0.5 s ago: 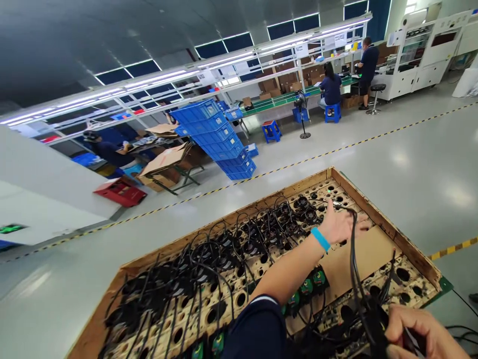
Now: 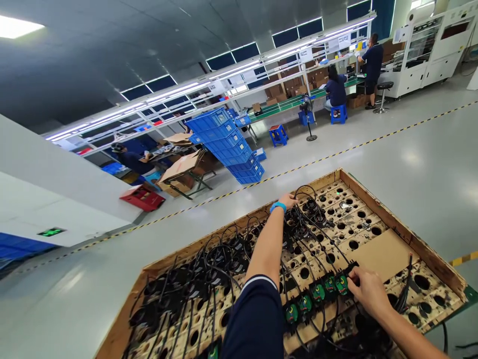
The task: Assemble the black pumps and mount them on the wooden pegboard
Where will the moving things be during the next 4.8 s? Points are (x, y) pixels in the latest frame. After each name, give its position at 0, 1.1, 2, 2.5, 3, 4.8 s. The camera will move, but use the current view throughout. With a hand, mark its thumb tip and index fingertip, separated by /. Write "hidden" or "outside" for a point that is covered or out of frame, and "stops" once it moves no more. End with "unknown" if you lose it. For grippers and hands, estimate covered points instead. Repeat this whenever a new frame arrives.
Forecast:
black controller box with green circuit board: (344, 282) (357, 271) (360, 268) (356, 270) stops
left hand: (305, 198)/(300, 202) (326, 227)/(324, 224) (353, 262)/(355, 260) (382, 339)/outside (435, 357)/(429, 338) unknown
right hand: (351, 278)/(353, 283) (365, 286)/(356, 277) (347, 284)/(345, 289) (421, 339)/(408, 322) (369, 276)/(356, 280) (443, 261)/(434, 260)

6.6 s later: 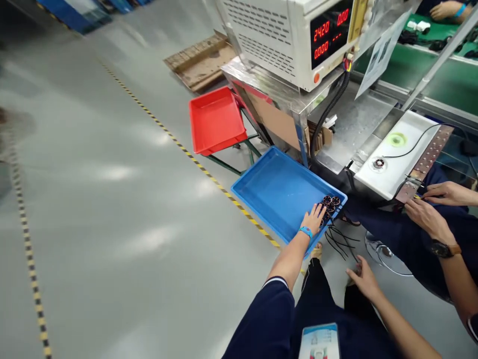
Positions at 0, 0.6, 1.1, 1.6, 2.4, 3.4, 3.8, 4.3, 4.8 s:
bundle of motor stators with black cables: (331, 207) (334, 207) (333, 203) (338, 213) (339, 214) (331, 227) stops
left hand: (320, 228)/(327, 207) (328, 217)/(338, 200) (321, 221)/(333, 199) (321, 217)/(333, 210) (318, 209)/(332, 209) (307, 227)/(320, 222) (305, 226)/(318, 228) (307, 228)/(319, 223) (314, 225)/(320, 227)
right hand: (348, 268)/(356, 255) (333, 217)/(344, 210) unknown

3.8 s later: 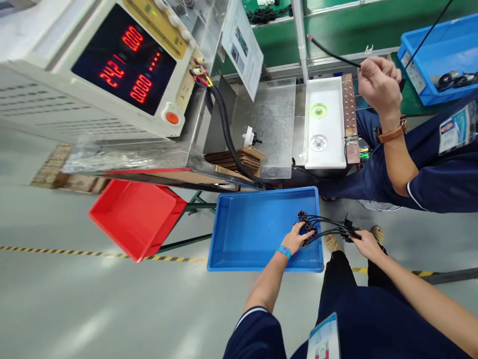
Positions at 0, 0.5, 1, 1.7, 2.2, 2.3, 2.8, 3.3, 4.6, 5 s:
left hand: (301, 239)/(312, 231) (304, 239)/(311, 226) (308, 231)/(314, 228) (305, 227)/(313, 225) (305, 226)/(313, 217) (304, 227)/(313, 219) (311, 230)/(314, 219) (313, 236)/(313, 216) (313, 235)/(315, 225) (313, 232)/(315, 218)
right hand: (349, 235)/(352, 243) (351, 236)/(356, 246) (350, 237)/(357, 246) (351, 240)/(358, 250) (350, 240)/(358, 251) (350, 240)/(358, 251) (351, 238)/(357, 249) (349, 235)/(357, 248) (351, 237)/(362, 247) (350, 237)/(362, 249)

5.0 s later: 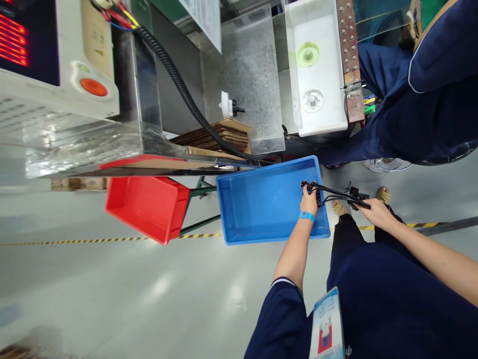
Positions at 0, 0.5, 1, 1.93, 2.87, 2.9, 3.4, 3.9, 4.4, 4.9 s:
bundle of motor stators with black cables: (329, 194) (328, 194) (329, 192) (365, 235) hidden hidden hidden outside outside outside
left hand: (316, 202)/(316, 188) (320, 200)/(313, 185) (318, 192)/(313, 183) (336, 245)/(346, 224) unknown
right hand: (353, 205)/(366, 214) (353, 207)/(365, 215) (352, 207)/(362, 216) (431, 245)/(464, 257) unknown

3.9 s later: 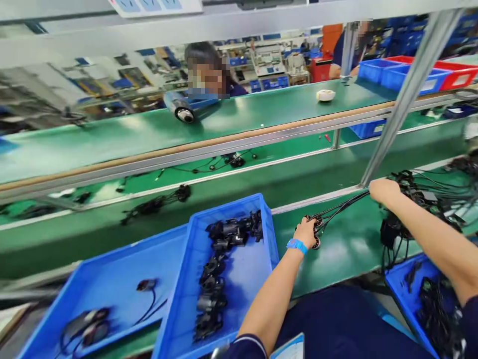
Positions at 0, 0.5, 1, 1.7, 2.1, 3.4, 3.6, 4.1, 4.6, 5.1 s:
bundle of motor stators with black cables: (338, 209) (317, 213) (316, 219) (305, 222) stops
black plastic pump housing: (208, 327) (208, 327) (208, 327) (218, 295) hidden (307, 251) (311, 255) (304, 262) (295, 258) (295, 258)
black plastic pump housing: hidden hidden hidden hidden (214, 319) (214, 319) (214, 319) (214, 319) (213, 320) (237, 273)
copper-wound motor stator with cable: hidden hidden hidden (298, 250) (293, 237) (314, 247) (313, 253) (310, 260) (302, 260) (302, 260)
copper-wound motor stator with cable: hidden hidden hidden (288, 244) (288, 244) (288, 244) (288, 244) (288, 244) (288, 249) (296, 238)
left hand: (312, 240)/(317, 223) (294, 238)/(294, 226) (297, 250)/(294, 227) (229, 287)/(210, 305) unknown
right hand: (375, 189)/(375, 191) (349, 204)/(352, 188) (358, 223)/(354, 211) (304, 254)/(303, 255) (303, 243)/(299, 231) (324, 258)/(313, 248) (319, 259)/(312, 254) (307, 254)/(314, 261) (292, 251)/(290, 253) (307, 249)/(299, 238)

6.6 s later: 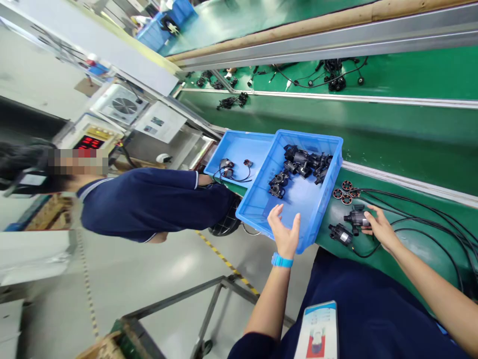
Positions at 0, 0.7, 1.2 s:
black plastic pump housing: (358, 218) (340, 223) (340, 223)
black plastic pump housing: (277, 187) (280, 191) (296, 202)
copper-wound motor stator with cable: (364, 219) (347, 225) (347, 225)
copper-wound motor stator with cable: (338, 193) (345, 200) (367, 215)
left hand: (298, 216)/(283, 206) (284, 204)/(276, 187) (308, 215)/(295, 193)
right hand: (364, 215)/(366, 211) (347, 206)/(343, 205) (370, 226)/(374, 211)

